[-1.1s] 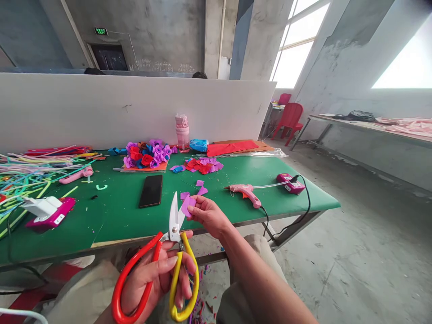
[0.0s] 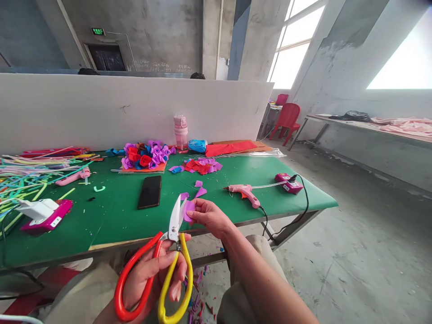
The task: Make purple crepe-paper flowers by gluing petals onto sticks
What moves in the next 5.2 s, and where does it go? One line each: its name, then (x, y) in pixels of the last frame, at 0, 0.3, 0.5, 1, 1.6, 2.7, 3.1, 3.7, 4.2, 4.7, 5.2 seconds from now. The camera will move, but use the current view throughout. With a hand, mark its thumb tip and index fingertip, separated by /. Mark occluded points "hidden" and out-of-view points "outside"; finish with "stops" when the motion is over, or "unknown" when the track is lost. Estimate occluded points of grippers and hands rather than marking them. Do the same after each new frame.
scissors with red and yellow handles: (166, 256) (166, 258) (167, 261) (166, 257) (117, 212) (111, 219) stops
purple crepe-paper petal: (189, 211) (191, 205) (193, 204) (186, 214) (214, 210) (209, 182) (199, 178) (190, 182) stops
thin stick with purple paper bud: (200, 193) (200, 193) (200, 193) (200, 193) (200, 193) (199, 191) (178, 168) (165, 169) (165, 172) (170, 171) (172, 172)
left hand: (177, 251)/(189, 233) (176, 256)/(189, 238) (178, 265)/(191, 244) (177, 255)/(191, 237) (118, 209)/(116, 208) (188, 202)/(189, 205) (184, 182)/(181, 185) (185, 181)/(184, 186) (185, 183)/(185, 187) (188, 185)/(189, 189) (190, 185)/(189, 190)
right hand: (187, 214)/(188, 211) (190, 207)/(191, 204) (191, 206)/(192, 205) (186, 218)/(185, 213) (215, 210)/(214, 208) (216, 180)/(210, 178) (202, 175)/(205, 174) (193, 180)/(197, 180) (186, 190)/(188, 189) (187, 189)/(191, 187) (191, 189)/(192, 191)

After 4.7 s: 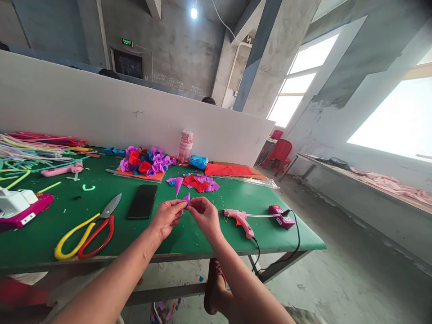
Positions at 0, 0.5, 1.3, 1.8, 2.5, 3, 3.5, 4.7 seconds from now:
pink hot glue gun: (239, 219) (239, 219) (239, 219) (239, 219) (237, 208) (226, 215) (216, 220) (212, 221)
purple crepe-paper petal: (187, 200) (187, 200) (186, 202) (195, 204) (195, 225) (194, 230) stops
thin stick with purple paper bud: (178, 186) (179, 187) (173, 183) (184, 188) (197, 204) stops
left hand: (190, 202)/(188, 206) (191, 202)/(188, 206) (182, 200)/(177, 201) (195, 206)/(188, 207) (198, 222)/(193, 222) (189, 226)/(191, 228) (191, 225)/(192, 221) (191, 224)/(192, 221)
right hand: (187, 206)/(191, 204) (190, 207)/(190, 209) (203, 194)/(202, 194) (199, 207)/(199, 209) (240, 215)/(242, 220) (229, 221)/(225, 226) (221, 226)/(222, 234) (217, 227)/(223, 234)

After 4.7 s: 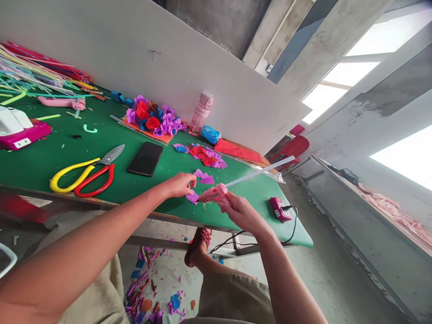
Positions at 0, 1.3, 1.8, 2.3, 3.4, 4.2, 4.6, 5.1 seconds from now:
pink hot glue gun: (215, 194) (220, 189) (217, 189) (217, 192) (219, 188) (222, 189) (243, 195) (245, 198)
purple crepe-paper petal: (192, 197) (195, 197) (194, 197) (194, 196) (194, 196) (195, 195) (193, 185) (196, 195)
thin stick with purple paper bud: (198, 175) (199, 174) (199, 174) (198, 174) (198, 174) (198, 174) (200, 172) (210, 164)
left hand: (191, 192)/(193, 190) (192, 193)/(193, 190) (193, 193)/(193, 190) (191, 193)/(194, 190) (192, 193)/(194, 190) (192, 192)/(194, 191) (196, 182)/(193, 179) (198, 190)/(198, 184)
right hand: (219, 202)/(223, 209) (224, 196)/(223, 201) (221, 196)/(220, 201) (220, 198)/(224, 206) (222, 193)/(225, 201) (224, 195)/(226, 203) (246, 196)/(249, 207) (210, 184)/(199, 189)

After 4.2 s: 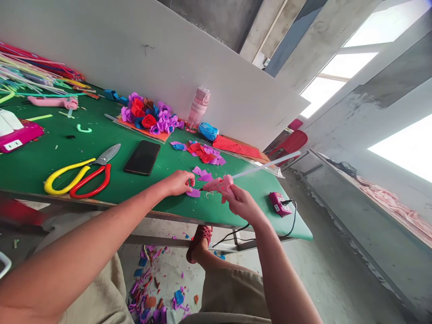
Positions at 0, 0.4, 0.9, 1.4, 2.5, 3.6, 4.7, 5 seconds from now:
pink hot glue gun: (221, 185) (243, 191) stops
purple crepe-paper petal: (194, 193) (192, 183) (195, 192) (198, 178) (198, 181) (195, 202) stops
thin stick with purple paper bud: (196, 171) (198, 169) (208, 161) (184, 157) hidden (177, 196) (184, 198) (184, 197)
left hand: (191, 190)/(192, 188) (194, 180)/(191, 177) (196, 188)/(196, 181) (179, 175)/(175, 178) unknown
right hand: (223, 192)/(226, 200) (245, 192)/(249, 203) (208, 181)/(197, 187) (201, 177)/(199, 180) (204, 181)/(200, 181) (203, 203)/(194, 202) (199, 200)/(188, 198) (200, 201)/(190, 198)

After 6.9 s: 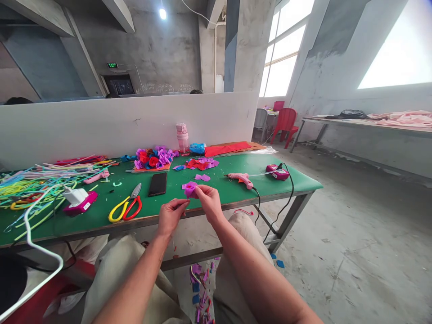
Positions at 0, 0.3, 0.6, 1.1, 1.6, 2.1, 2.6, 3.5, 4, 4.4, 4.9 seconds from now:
purple crepe-paper petal: (191, 189) (191, 189) (191, 189) (189, 189) (186, 188) (182, 192) (182, 192) (182, 193) (182, 193) (182, 193) (193, 181)
left hand: (190, 203)/(190, 202) (191, 203)/(191, 202) (191, 203)/(191, 202) (189, 202)/(190, 201) (190, 203)/(189, 199) (178, 197)/(178, 197) (178, 197)/(179, 197) (184, 200)/(183, 199) (184, 200)/(183, 199) (185, 201)/(183, 201) (189, 203)/(185, 203)

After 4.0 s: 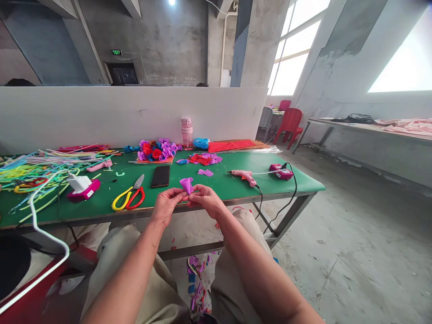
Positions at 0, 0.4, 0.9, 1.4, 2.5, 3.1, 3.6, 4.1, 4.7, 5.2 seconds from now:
pink hot glue gun: (244, 176) (244, 176) (244, 176) (244, 176) (244, 175) (235, 171) (205, 176) (201, 177) (193, 178) (193, 177)
purple crepe-paper petal: (187, 185) (187, 185) (198, 174) (189, 177) (183, 175) (169, 170) stops
thin stick with purple paper bud: (187, 187) (187, 187) (197, 177) (189, 179) (183, 177) (169, 172) stops
left hand: (188, 193)/(186, 192) (189, 193)/(186, 193) (193, 196)/(189, 196) (193, 194)/(191, 195) (181, 188)/(179, 189) (172, 185)/(172, 185) (170, 186)/(170, 185) (175, 187)/(174, 187) stops
right hand: (187, 197)/(191, 193) (187, 197)/(191, 194) (193, 185)/(198, 184) (189, 190)/(192, 184) (245, 172)/(245, 170) (235, 169)/(230, 177) (201, 186)/(202, 190) (200, 190)/(198, 188) (192, 188)/(191, 185) (192, 187)/(192, 184)

